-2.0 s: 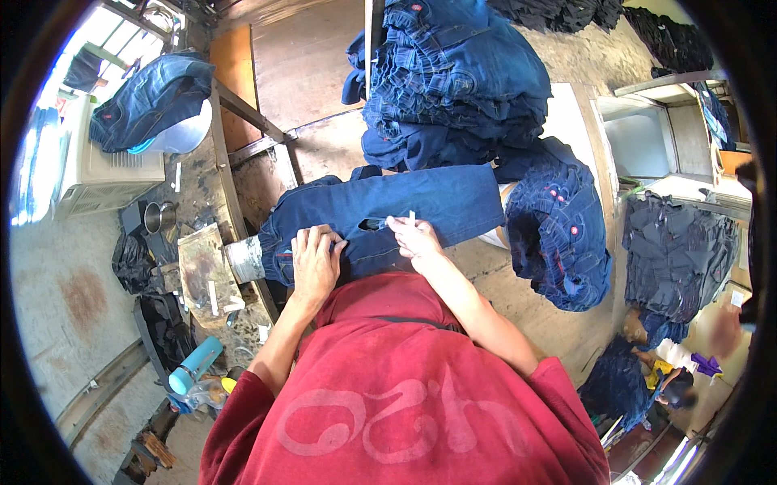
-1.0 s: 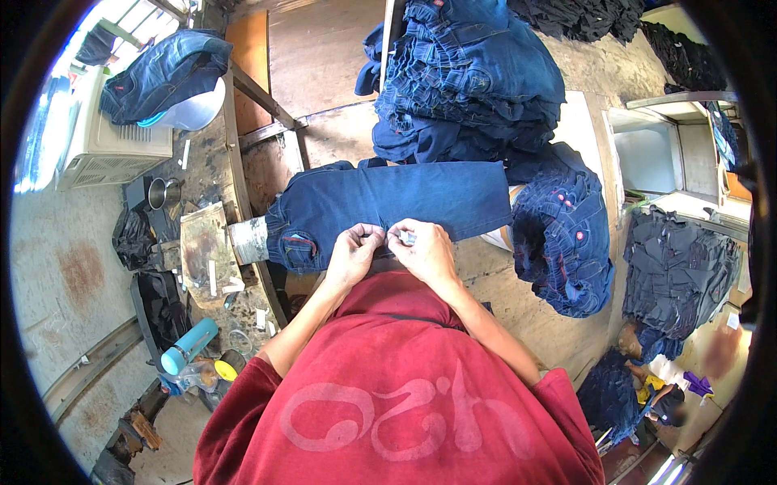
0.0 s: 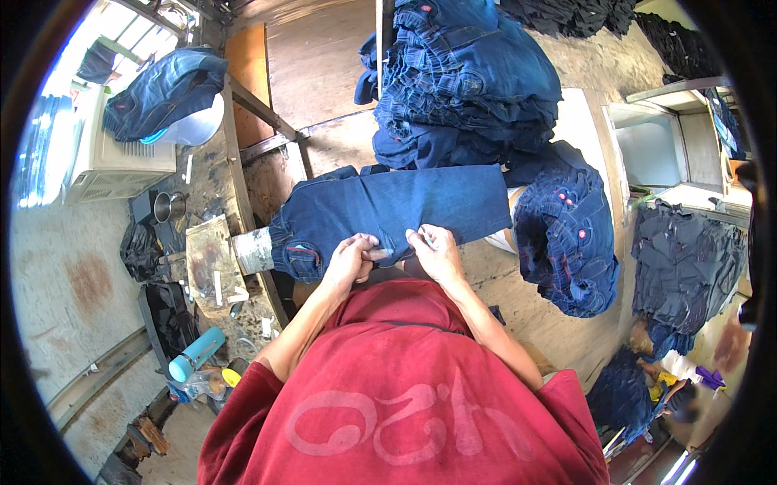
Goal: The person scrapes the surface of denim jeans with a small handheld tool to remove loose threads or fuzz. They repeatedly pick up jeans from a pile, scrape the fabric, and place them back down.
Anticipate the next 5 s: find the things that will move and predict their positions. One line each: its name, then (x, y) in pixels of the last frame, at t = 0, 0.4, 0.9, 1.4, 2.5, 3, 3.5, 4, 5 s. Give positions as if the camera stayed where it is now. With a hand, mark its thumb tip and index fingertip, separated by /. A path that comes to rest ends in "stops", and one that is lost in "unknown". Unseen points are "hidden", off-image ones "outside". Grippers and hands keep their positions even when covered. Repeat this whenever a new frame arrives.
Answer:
blue denim jeans: (388, 211) (391, 212) (393, 211) (392, 220) (649, 143) (483, 26) (486, 41) stops
blue denim jeans: (574, 240) (574, 240) (574, 240) (574, 240) (574, 240) (574, 240) (576, 241) (559, 175) (389, 214)
small white scraping knife: (424, 239) (424, 241) (426, 243) (483, 238) hidden (636, 230) (617, 273) (536, 190) hidden
left hand: (371, 239)/(378, 242) (375, 236)/(380, 239) (377, 245)/(379, 252) (279, 202)/(266, 215) (598, 68)/(598, 68) outside (583, 223)/(575, 225) (534, 104)/(548, 114) (284, 177)/(255, 180)
right hand: (407, 233)/(420, 249) (406, 235)/(422, 249) (408, 236)/(424, 251) (472, 221)/(469, 234) unknown

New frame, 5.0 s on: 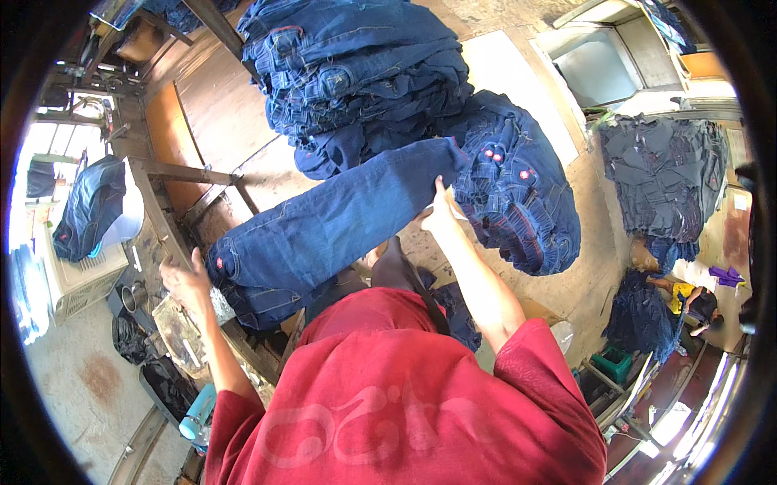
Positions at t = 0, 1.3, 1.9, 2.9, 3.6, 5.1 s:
blue denim jeans: (328, 228) (366, 211) (332, 234) (328, 272) (336, 265) (342, 262)
small white scraping knife: hidden (271, 270) hidden (325, 224) (329, 227) (338, 230)
left hand: (203, 242)/(184, 253) (430, 243)/(429, 215) (288, 281)/(262, 245) (348, 172)/(327, 180) (345, 169)/(332, 182) (344, 166)/(332, 182)
right hand: (441, 168)/(422, 180) (274, 260)/(263, 254) (474, 171)/(498, 171) (326, 230)/(326, 225) (329, 234)/(328, 230) (338, 231)/(339, 232)

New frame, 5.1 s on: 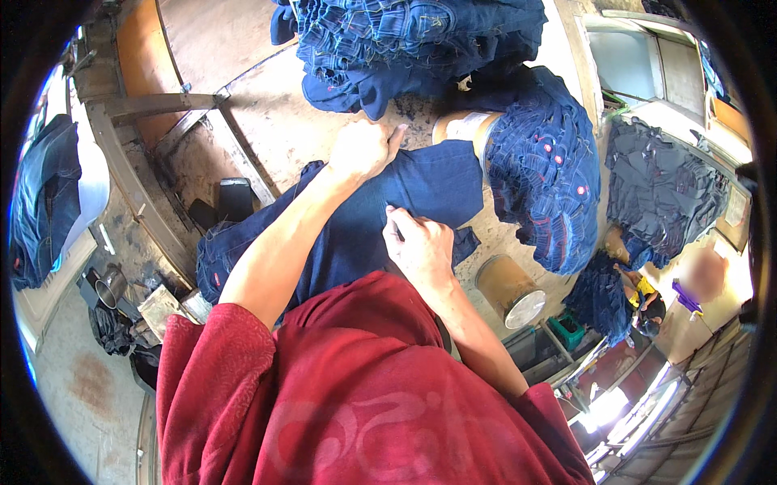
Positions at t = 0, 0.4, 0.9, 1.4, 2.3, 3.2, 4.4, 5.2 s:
blue denim jeans: (362, 224) (361, 221) (354, 222) (360, 213) (345, 220) (349, 216) stops
small white scraping knife: (393, 216) (394, 212) (486, 204) (523, 157) (318, 239) (322, 235) (330, 238) (332, 241)
left hand: (404, 131)/(383, 144) (408, 131)/(382, 136) (281, 274)/(276, 254) (326, 225)/(291, 183) (311, 207)/(300, 195) (308, 205)/(300, 194) (310, 198)/(298, 194) (309, 196)/(296, 194)
right hand: (393, 217)/(395, 219) (397, 215)/(399, 209) (471, 186)/(474, 208) (508, 148)/(521, 158) (318, 242)/(315, 233) (321, 238)/(319, 231) (328, 241)/(327, 235) (328, 247)/(327, 241)

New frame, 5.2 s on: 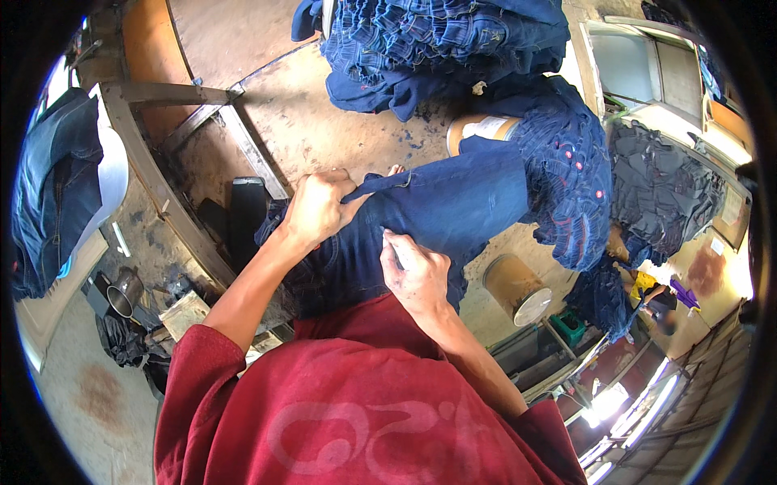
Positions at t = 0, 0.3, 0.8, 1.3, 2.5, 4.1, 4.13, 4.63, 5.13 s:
blue denim jeans: (410, 218) (409, 221) (412, 215) (413, 213) (399, 207) (404, 241) stops
small white scraping knife: (391, 240) (390, 248) (391, 241) (392, 238) (401, 230) (455, 302) (455, 304) (428, 313) (437, 303)
left hand: (365, 195)/(351, 192) (365, 194)/(351, 193) (366, 192)/(353, 191) (365, 194)/(351, 192) (356, 195)/(337, 182) (359, 312)/(365, 282) (359, 312)/(366, 282) (351, 315)/(356, 292) (353, 319)/(357, 289)
right hand: (386, 246)/(387, 241) (387, 249)/(386, 245) (388, 245)/(387, 239) (389, 242)/(390, 240) (404, 236)/(408, 223) (447, 303)/(446, 293) (447, 304)/(446, 294) (426, 314)/(434, 316) (436, 302)/(447, 302)

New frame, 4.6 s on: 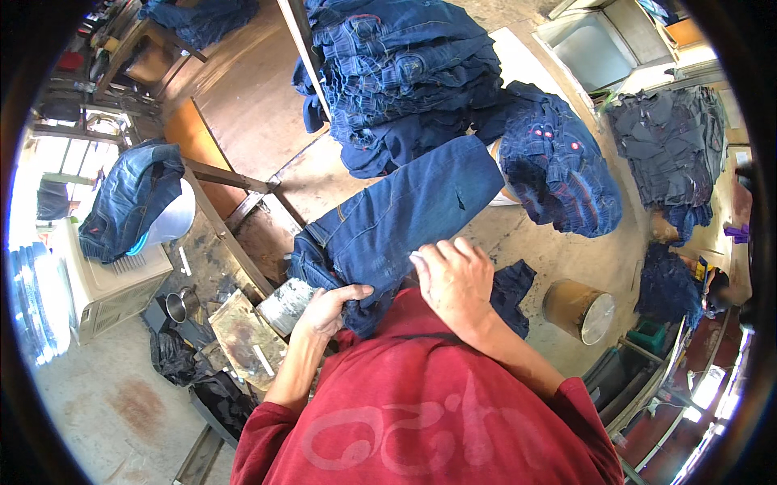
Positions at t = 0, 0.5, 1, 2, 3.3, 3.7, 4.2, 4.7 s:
blue denim jeans: (395, 221) (396, 222) (393, 220) (388, 229) (409, 211) (409, 210) (413, 207) (406, 211)
small white scraping knife: (416, 257) (421, 245) (384, 263) (406, 192) (482, 204) (481, 206) (481, 206) (477, 198)
left hand: (364, 289)/(369, 275) (365, 290)/(368, 270) (367, 291)/(367, 261) (346, 278)/(355, 258) (448, 206)/(451, 213) (446, 209)/(447, 214) (451, 206)/(451, 213) (453, 235)/(431, 200)
right hand: (414, 257)/(424, 260) (420, 244)/(430, 242) (384, 261)/(394, 260) (399, 202)/(405, 193) (474, 203)/(471, 193) (477, 207)/(471, 197) (476, 207)/(470, 195) (481, 202)/(481, 196)

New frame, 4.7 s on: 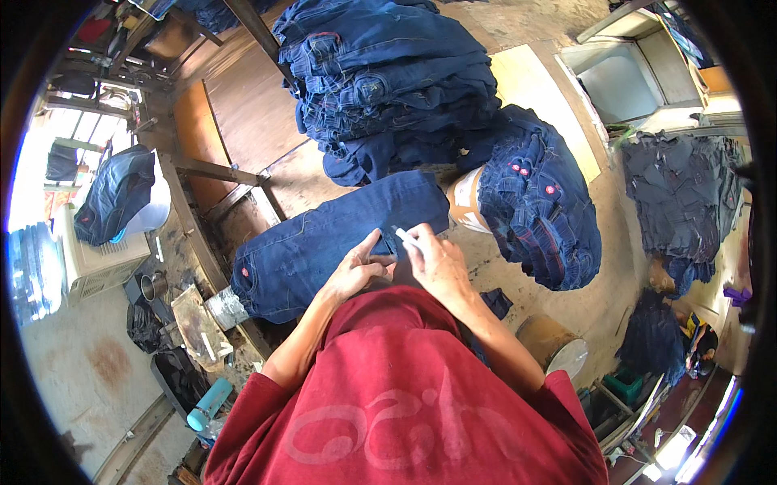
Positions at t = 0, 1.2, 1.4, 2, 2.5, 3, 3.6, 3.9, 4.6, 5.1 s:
blue denim jeans: (338, 240) (349, 239) (391, 210) (404, 180) (328, 244) (316, 253) (318, 237) (323, 231) (321, 240) (321, 241)
small white scraping knife: (407, 239) (483, 199) (520, 150) (439, 220) (300, 298) (369, 277) (314, 267) (304, 246) (314, 268) (319, 274)
left hand: (381, 270)/(373, 229) (293, 298)/(283, 298) (348, 291)/(351, 289) (371, 174)/(392, 163) (312, 268)/(341, 265) (235, 298)/(214, 283) (333, 199)/(312, 203) (326, 187)/(310, 203) stops
right hand: (410, 244)/(412, 237) (467, 196)/(468, 201) (506, 144)/(507, 156) (425, 230)/(442, 219) (289, 315)/(303, 303) (360, 279)/(368, 274) (315, 271)/(312, 265) (305, 253)/(304, 248) (316, 275)/(310, 268) (321, 279)/(318, 276)

